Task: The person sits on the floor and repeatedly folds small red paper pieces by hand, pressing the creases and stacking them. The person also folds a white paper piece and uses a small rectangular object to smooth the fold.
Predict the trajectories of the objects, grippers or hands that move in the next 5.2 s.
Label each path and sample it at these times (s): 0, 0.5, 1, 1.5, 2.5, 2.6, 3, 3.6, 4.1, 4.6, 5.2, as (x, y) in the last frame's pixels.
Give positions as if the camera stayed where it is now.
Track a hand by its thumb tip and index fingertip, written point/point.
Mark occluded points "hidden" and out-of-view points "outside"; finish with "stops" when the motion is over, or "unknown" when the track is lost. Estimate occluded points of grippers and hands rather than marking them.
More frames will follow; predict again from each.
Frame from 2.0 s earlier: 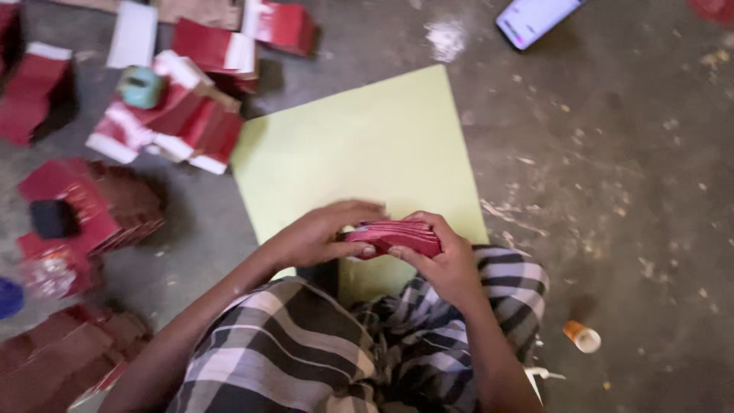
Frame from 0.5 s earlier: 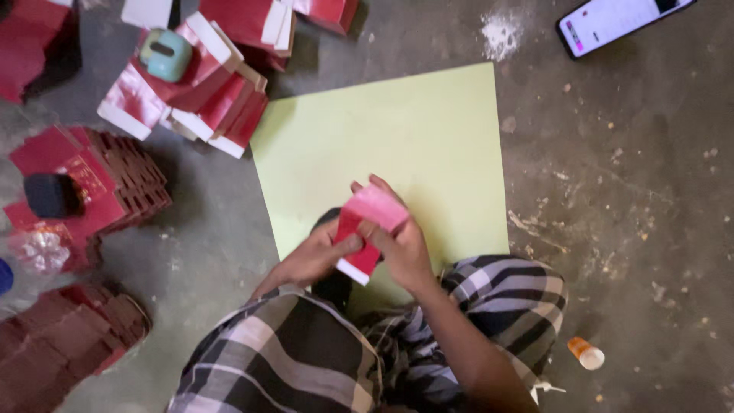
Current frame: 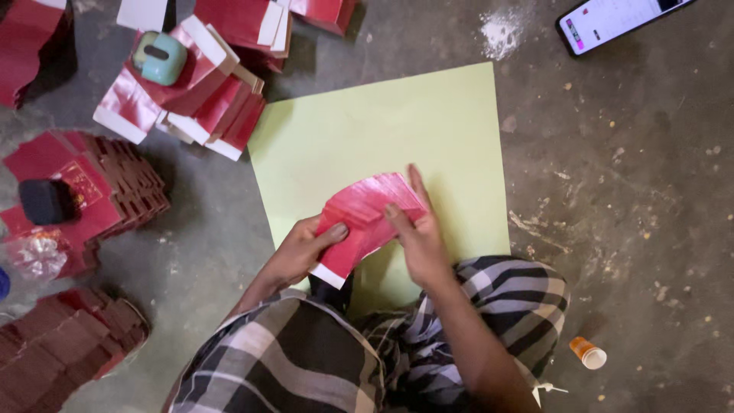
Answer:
stack of folded red papers: (365, 223) (349, 190) (328, 189) (328, 202) (354, 212) (348, 190) (316, 192) (324, 191) (322, 201) (311, 196) (313, 232)
left hand: (346, 219)/(360, 210) (341, 216)/(334, 177) (319, 184)/(325, 179) (318, 180)/(324, 173) (370, 225)/(358, 208) (355, 200)/(347, 176) (322, 212)/(320, 185) (316, 187)/(322, 183) (334, 211)/(328, 182) (340, 191)/(325, 172) (330, 254)/(316, 195)
right hand: (382, 208)/(401, 169) (354, 234)/(373, 200) (358, 206)/(370, 157) (341, 214)/(353, 170) (389, 152)/(362, 185) (391, 166)/(363, 181) (323, 234)/(347, 191) (369, 194)/(366, 156) (382, 170)/(347, 168) (360, 198)/(375, 176) (364, 238)/(392, 179)

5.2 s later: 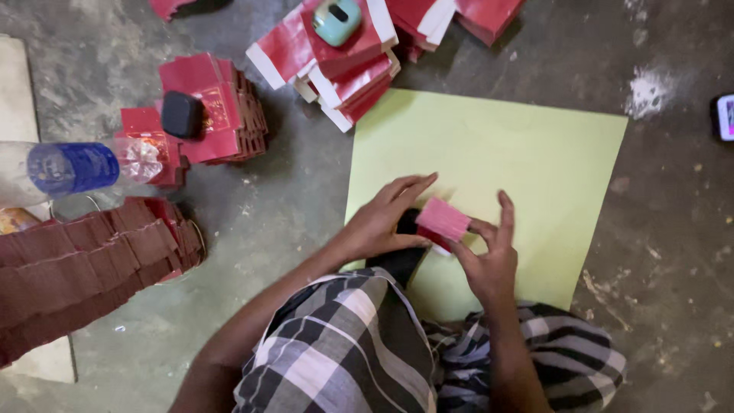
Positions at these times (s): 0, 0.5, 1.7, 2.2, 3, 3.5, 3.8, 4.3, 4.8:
stack of folded red papers: (442, 224) (431, 207) (524, 12) (515, 15) (510, 13) (514, 1) stops
stack of red-and-white paper blanks: (198, 108) (198, 108) (198, 108) (198, 108) (198, 108) (198, 108) (198, 108) (198, 108) (272, 96)
small black case: (181, 115) (181, 115) (181, 115) (181, 115) (181, 115) (181, 115) (181, 115) (213, 97) (227, 111)
left hand: (423, 247)/(429, 187) (420, 216)/(422, 181) (405, 201)/(412, 179) (403, 200)/(411, 176) (401, 200)/(410, 176) (393, 201)/(403, 178) (252, 129)/(227, 106) (261, 130)/(218, 88) (238, 112)/(207, 80)
right hand: (450, 242)/(503, 196) (450, 223)/(510, 190) (521, 8)/outside outside (512, 3)/outside (468, 99)/(493, 79) (394, 170)/(394, 166) (292, 119)/(291, 118) (310, 118)/(315, 105)

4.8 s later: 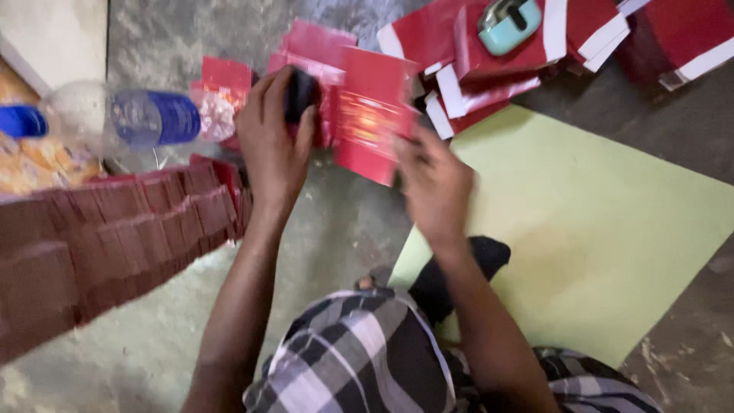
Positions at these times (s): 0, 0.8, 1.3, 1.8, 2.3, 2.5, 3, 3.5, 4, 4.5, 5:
stack of red-and-white paper blanks: (373, 115) (570, 299) (581, 299) (569, 306) (537, 296) (501, 293) (504, 279) (510, 275) (508, 276) (496, 274) (494, 273)
small black case: (298, 94) (283, 83) stops
left hand: (312, 101)/(287, 56) (523, 276)/(522, 256) (520, 276)/(540, 260) (521, 278)/(541, 267) (485, 263)/(504, 233) (459, 257)/(457, 249) (449, 264)/(482, 240) (449, 262)/(496, 244) (447, 263)/(492, 248) (461, 240)/(449, 236) (462, 256)/(440, 256)
right hand: (400, 139)/(406, 120) (548, 302)/(559, 289) (547, 284)/(598, 260) (548, 291)/(570, 267) (541, 288)/(536, 269) (515, 282)/(515, 263) (490, 303)/(505, 276) (494, 303)/(515, 270) (492, 300)/(510, 270) stops

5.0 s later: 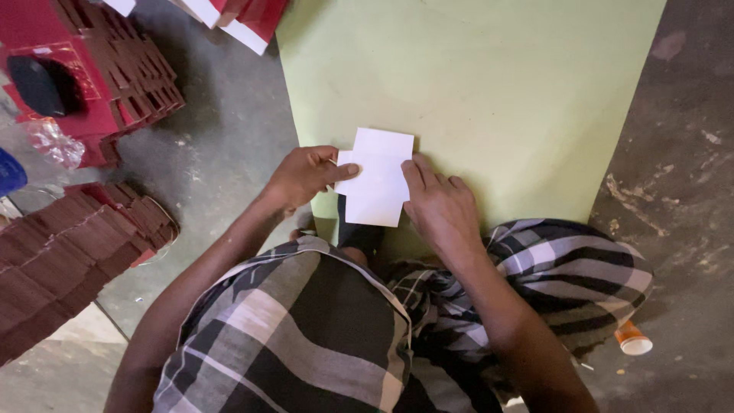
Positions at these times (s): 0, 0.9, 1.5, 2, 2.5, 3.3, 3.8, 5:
stack of red-and-white paper blanks: (377, 177) (374, 176) (421, 130) (439, 119) (411, 117) (405, 122) (403, 128) (409, 124)
left hand: (358, 174)/(345, 183) (349, 167)/(347, 165) (388, 121)/(391, 114) (402, 117)/(408, 106) (389, 139)/(366, 103) (384, 134)/(400, 146) (408, 139)/(387, 149) (402, 193)/(427, 140)
right hand: (411, 206)/(412, 168) (408, 202)/(414, 163) (459, 133)/(449, 135) (476, 114)/(471, 121) (437, 121)/(438, 124) (400, 155)/(403, 151) (414, 159)/(425, 134) (432, 155)/(436, 115)

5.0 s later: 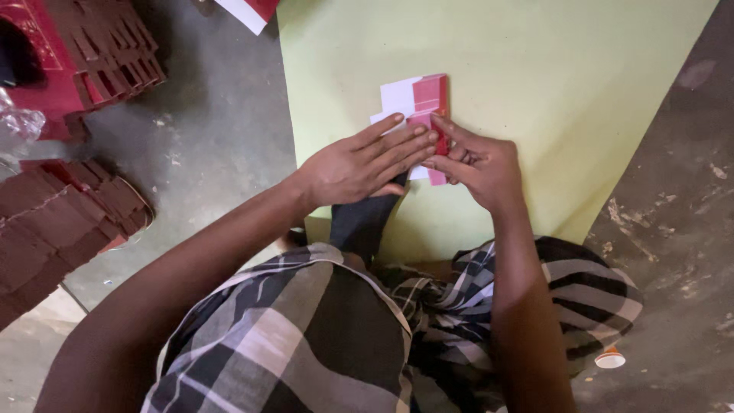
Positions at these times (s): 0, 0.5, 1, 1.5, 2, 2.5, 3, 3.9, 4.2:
left hand: (402, 197)/(435, 144) (423, 200)/(463, 137) (423, 213)/(460, 143) (421, 212)/(455, 144) (428, 199)/(459, 128) (423, 190)/(456, 130) (427, 195)/(463, 134) (420, 187)/(466, 154) (415, 200)/(460, 156)
right hand: (435, 159)/(442, 116) (452, 148)/(468, 104) (493, 107)/(487, 105) (542, 41)/(497, 97) (506, 33)/(476, 76) (501, 57)/(472, 80) (467, 43)/(451, 55) (488, 52)/(438, 53) (522, 50)/(460, 48)

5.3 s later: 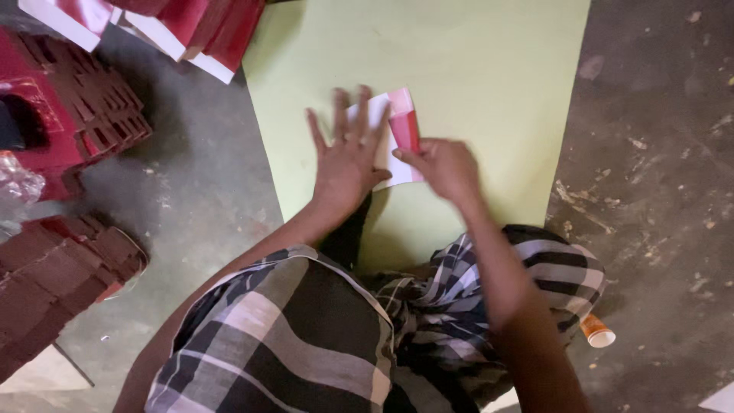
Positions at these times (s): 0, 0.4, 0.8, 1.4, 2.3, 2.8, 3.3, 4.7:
left hand: (387, 180)/(388, 102) (391, 183)/(382, 90) (396, 186)/(412, 97) (397, 197)/(422, 123) (398, 198)/(425, 124) (395, 188)/(424, 145) (395, 193)/(422, 151) (405, 189)/(425, 141)
right hand: (402, 156)/(415, 165) (403, 152)/(413, 148) (403, 161)/(414, 163) (424, 195)/(408, 164) (457, 127)/(454, 101) (430, 88)/(433, 94) (455, 75)/(430, 117) (604, 60)/(693, 38)

